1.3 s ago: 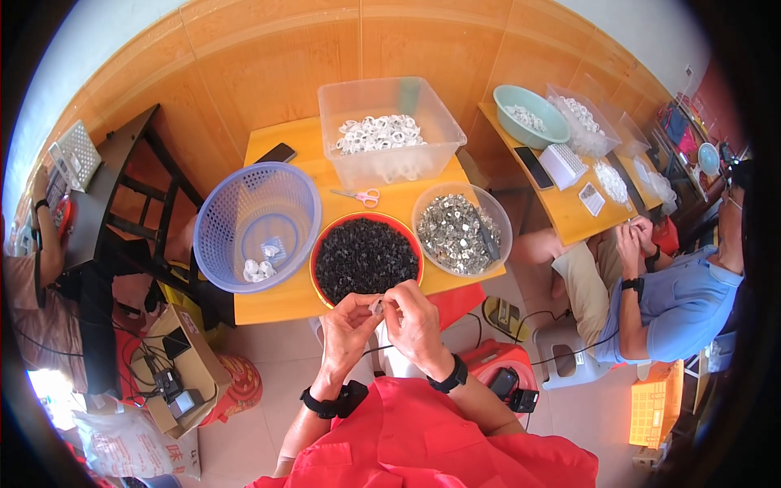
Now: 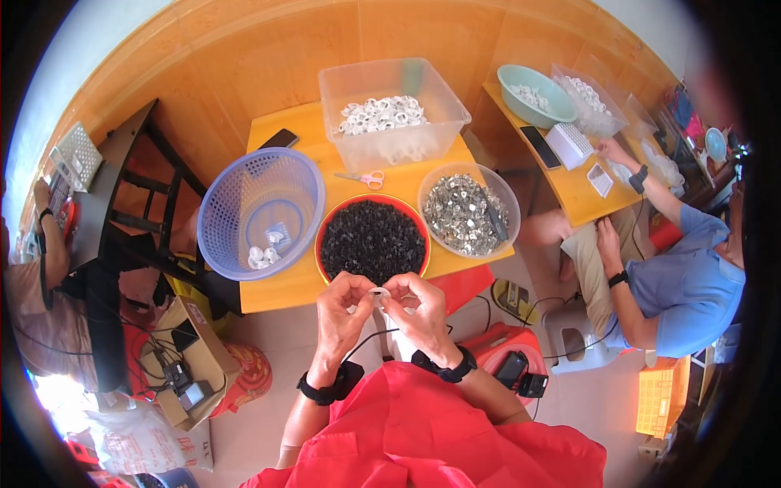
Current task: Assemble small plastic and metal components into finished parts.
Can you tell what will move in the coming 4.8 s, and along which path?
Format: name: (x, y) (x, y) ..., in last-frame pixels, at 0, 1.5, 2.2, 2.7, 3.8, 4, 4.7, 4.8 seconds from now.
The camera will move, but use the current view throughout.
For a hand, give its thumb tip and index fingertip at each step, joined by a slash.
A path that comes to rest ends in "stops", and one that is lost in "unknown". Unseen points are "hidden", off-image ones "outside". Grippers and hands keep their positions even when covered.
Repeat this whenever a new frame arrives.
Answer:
white plastic ring housing: (379, 293) (382, 306) (379, 313) (369, 310) (354, 293) hidden hidden hidden
left hand: (371, 294)/(372, 290) (369, 316)/(371, 315) (365, 321)/(362, 323) (359, 319)/(355, 321) (351, 310)/(338, 300) (327, 301)/(313, 289) (286, 287)/(278, 268) (284, 287)/(276, 269)
right hand: (383, 297)/(386, 289) (388, 315)/(397, 308) (385, 325)/(390, 320) (374, 321)/(379, 311) (363, 288)/(365, 280) (387, 136)/(385, 126) (288, 243)/(281, 246) (288, 243)/(285, 246)

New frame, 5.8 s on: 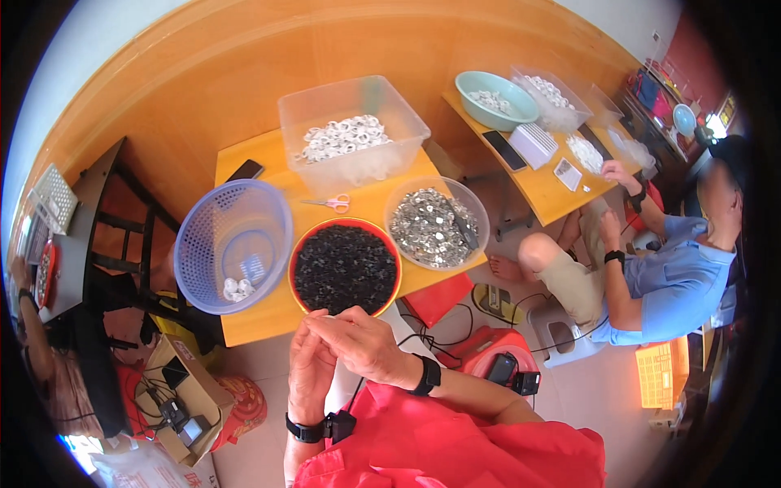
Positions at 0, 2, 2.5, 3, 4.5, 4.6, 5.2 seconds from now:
white plastic ring housing: (325, 320) hidden (335, 325) (337, 325) (337, 331) (336, 331) (345, 335)
small metal contact: hidden hidden (425, 227) (430, 230) (351, 319) (349, 321) hidden
right hand: (328, 341)/(313, 320) (428, 236)/(423, 232) (430, 231)/(424, 229) (433, 226)/(433, 225) (358, 322)/(357, 316) stops

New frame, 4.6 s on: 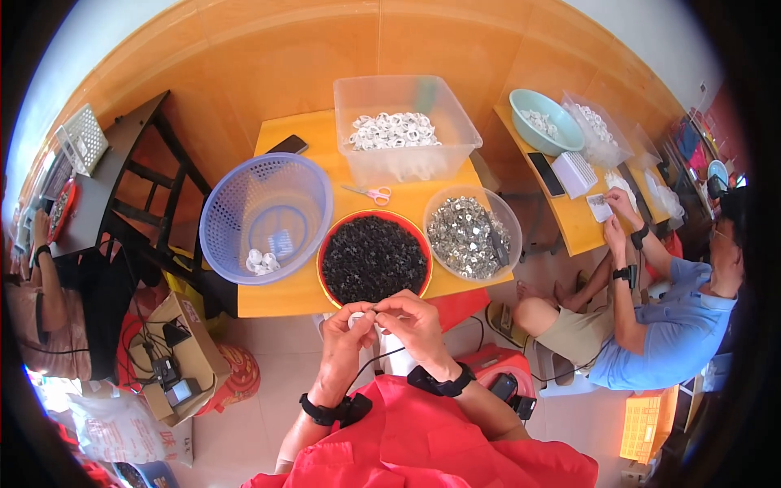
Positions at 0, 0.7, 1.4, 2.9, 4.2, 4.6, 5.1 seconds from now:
white plastic ring housing: (358, 320) (366, 326) (371, 329) (377, 320) (386, 322) (387, 323) (380, 327)
left hand: (372, 316)/(374, 309) (370, 315)/(382, 311) (365, 318)/(381, 304) (364, 323)/(375, 308) (383, 332)/(384, 318) (378, 327)/(383, 314) (373, 328)/(378, 316)
right hand: (381, 315)/(380, 309) (381, 319)/(383, 312) (387, 326)/(386, 320) (391, 323)/(391, 320) (389, 325)/(399, 320) (392, 322)/(393, 317) (387, 329)/(386, 323)

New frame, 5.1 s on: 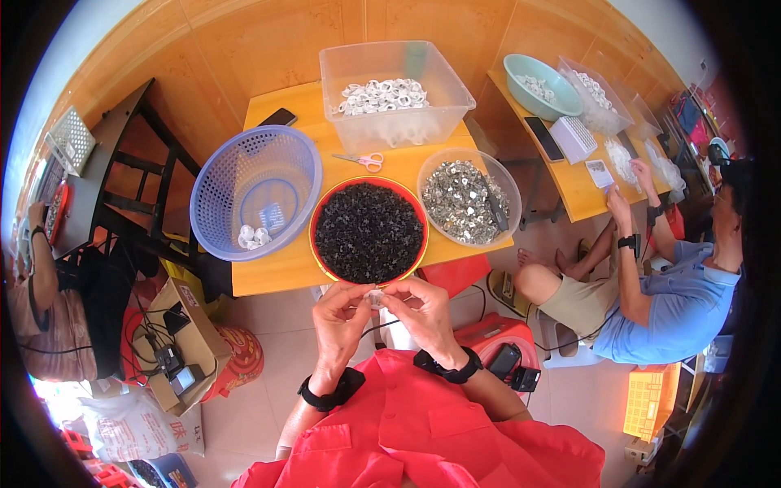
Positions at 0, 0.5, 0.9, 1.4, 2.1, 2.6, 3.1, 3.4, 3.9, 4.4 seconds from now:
white plastic ring housing: (376, 298) (372, 299) (348, 297) (332, 297) (344, 295) (344, 294) (347, 298) (351, 299) (357, 300) (363, 297)
small black plastic piece: hidden hidden hidden hidden (371, 233) (370, 253) (372, 266) (374, 274) (374, 280) (374, 288)
left hand: (369, 299)/(373, 286) (367, 299)/(371, 290) (350, 298)/(348, 289) (331, 294)/(331, 288) (341, 292)/(341, 287) (343, 291)/(345, 285) (344, 296)/(345, 287) (351, 299)/(349, 284) (359, 299)/(357, 284) (362, 304)/(360, 282)
right hand: (383, 299)/(382, 293) (379, 300)/(379, 297) (362, 299)/(361, 297) (356, 232)/(352, 226) (375, 234)/(371, 230) (378, 251)/(369, 249) unknown

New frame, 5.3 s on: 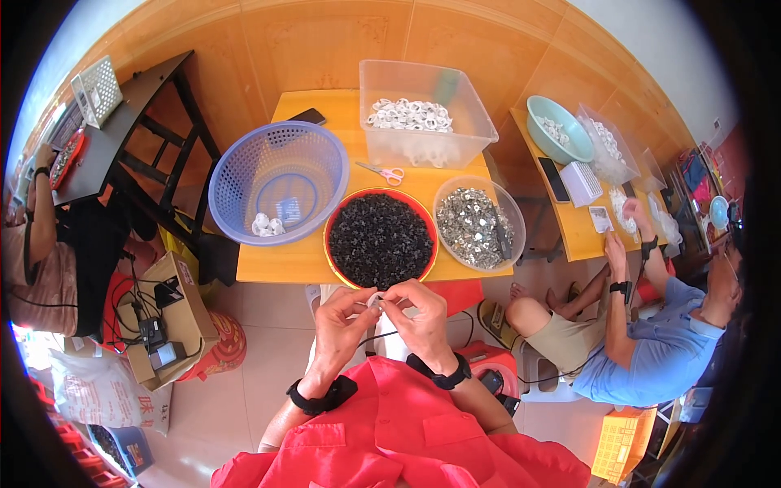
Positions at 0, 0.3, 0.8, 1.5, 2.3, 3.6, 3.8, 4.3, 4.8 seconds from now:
white plastic ring housing: (375, 300) (375, 299) (375, 301) (376, 300) (374, 301) (388, 319) (392, 323) (389, 318) (390, 316)
left hand: (376, 310)/(376, 290) (375, 309)/(374, 290) (375, 310)/(375, 290) (375, 307)/(377, 290) (366, 302)/(370, 297) (371, 329)/(376, 325) (375, 330)/(378, 327) stops
right hand: (386, 302)/(388, 297) (386, 301)/(387, 295) (387, 300)/(392, 291) (388, 296)/(390, 290) (380, 301)/(383, 289) (394, 325)/(403, 322) (397, 332)/(405, 329) (391, 329)/(403, 322) (393, 327)/(403, 321)

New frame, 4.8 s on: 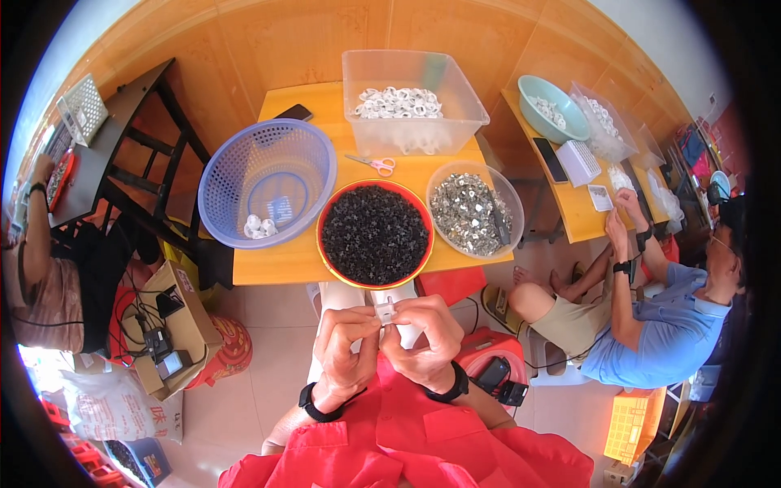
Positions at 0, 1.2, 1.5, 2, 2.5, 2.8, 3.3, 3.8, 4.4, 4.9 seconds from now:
white plastic ring housing: hidden hidden hidden hidden (291, 208) (304, 200) (296, 195) (308, 197) (301, 197) (297, 211)
left hand: (374, 322)/(373, 325) (313, 281)/(303, 267) (294, 275)/(273, 243) (289, 269)/(282, 244) (277, 267)/(275, 250) (255, 272)/(257, 252) unknown
right hand: (389, 322)/(398, 316) (377, 121)/(373, 110) (290, 215)/(278, 210) (285, 236)/(259, 228) (296, 222)/(289, 217) (293, 189)/(292, 182) (289, 180)/(288, 172) (293, 184)/(293, 173) stops

